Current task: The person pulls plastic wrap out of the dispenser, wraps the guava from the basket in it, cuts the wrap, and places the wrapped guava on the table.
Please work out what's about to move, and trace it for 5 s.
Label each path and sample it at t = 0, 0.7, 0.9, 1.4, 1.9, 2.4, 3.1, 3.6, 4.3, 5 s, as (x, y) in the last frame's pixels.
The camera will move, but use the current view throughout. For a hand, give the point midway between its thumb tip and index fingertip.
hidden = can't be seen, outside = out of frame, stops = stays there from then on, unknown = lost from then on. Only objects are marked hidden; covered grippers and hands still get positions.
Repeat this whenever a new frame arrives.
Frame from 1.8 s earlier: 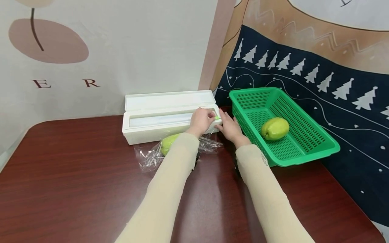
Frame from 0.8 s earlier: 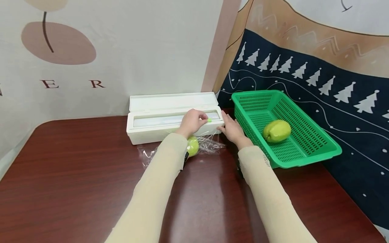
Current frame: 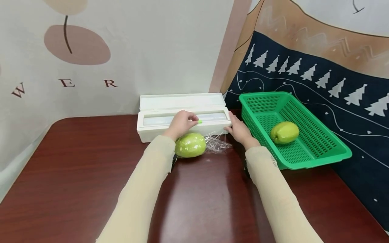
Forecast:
small green slide cutter: (200, 122) (190, 122) (188, 122) (177, 123) (166, 124) (165, 124) (149, 125) (143, 127) stops
left hand: (193, 122) (183, 123) (180, 123) (169, 124) (158, 125) (157, 125) (140, 127) (135, 127) (143, 126) (144, 129)

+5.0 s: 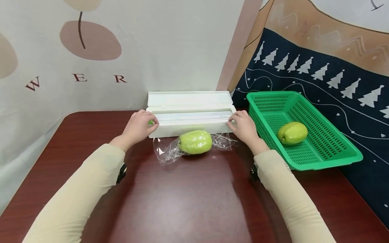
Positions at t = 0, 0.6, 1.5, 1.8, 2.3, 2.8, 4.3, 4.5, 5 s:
green guava: (196, 142) (196, 142) (196, 142) (196, 142) (196, 142) (196, 142) (196, 142) (197, 153) (198, 154)
clear plastic wrap sheet: (194, 143) (194, 143) (194, 143) (195, 143) (194, 143) (194, 143) (193, 151) (199, 150) (200, 150)
right hand: (224, 124) (222, 127) (227, 125) (229, 124) (229, 126) (230, 126) (209, 151) (199, 159) (202, 153)

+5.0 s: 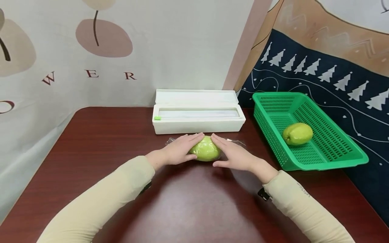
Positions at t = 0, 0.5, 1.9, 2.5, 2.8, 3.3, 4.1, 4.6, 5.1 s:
clear plastic wrap sheet: (205, 147) (207, 146) (207, 144) (207, 145) (207, 144) (205, 144) (197, 146) stops
left hand: (196, 146) (199, 146) (198, 145) (199, 144) (199, 144) (197, 141) (174, 143) (175, 132) (177, 141)
right hand: (207, 150) (208, 148) (231, 123) (218, 124) (214, 127) (209, 139) (202, 144) (200, 147) (199, 148)

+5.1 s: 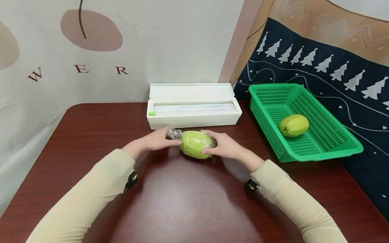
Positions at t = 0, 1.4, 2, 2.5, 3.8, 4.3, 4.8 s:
clear plastic wrap sheet: (194, 142) (196, 142) (196, 142) (196, 142) (197, 148) (197, 150) (201, 147)
left hand: (173, 137) (185, 137) (186, 141) (186, 140) (185, 144) (182, 137) (186, 144)
right hand: (195, 143) (194, 141) (194, 143) (192, 143) (198, 141) (201, 145) (204, 143)

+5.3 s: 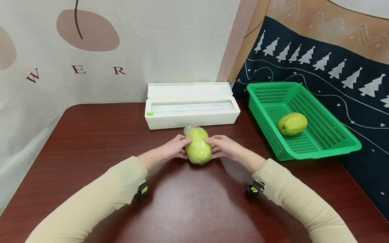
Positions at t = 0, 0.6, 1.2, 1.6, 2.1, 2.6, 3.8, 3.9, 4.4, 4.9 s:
green guava: (198, 145) (180, 133) (140, 115) (113, 108) (115, 119) (119, 118) (127, 119) stops
clear plastic wrap sheet: (198, 144) (180, 132) (139, 114) (113, 107) (114, 118) (118, 116) (128, 117) stops
left hand: (184, 140) (166, 126) (127, 108) (104, 105) (102, 116) unknown
right hand: (200, 142) (183, 130) (146, 112) (122, 110) (123, 120) (125, 120) (230, 105) stops

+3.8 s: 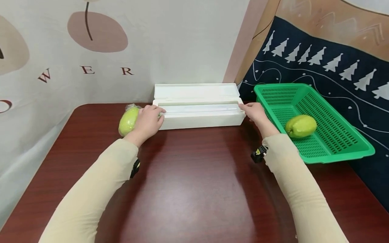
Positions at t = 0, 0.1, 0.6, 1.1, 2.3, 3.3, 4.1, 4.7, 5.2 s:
clear plastic wrap sheet: (201, 111) (201, 111) (201, 111) (201, 110) (200, 107) (200, 101) (201, 95) (202, 91) (203, 86)
left hand: (158, 113) (158, 113) (158, 113) (157, 111) (155, 104) (155, 89) (151, 79) (150, 71) (148, 64)
right hand: (236, 107) (236, 107) (234, 109) (235, 108) (235, 106) (237, 93) (245, 80) (251, 72) (256, 65)

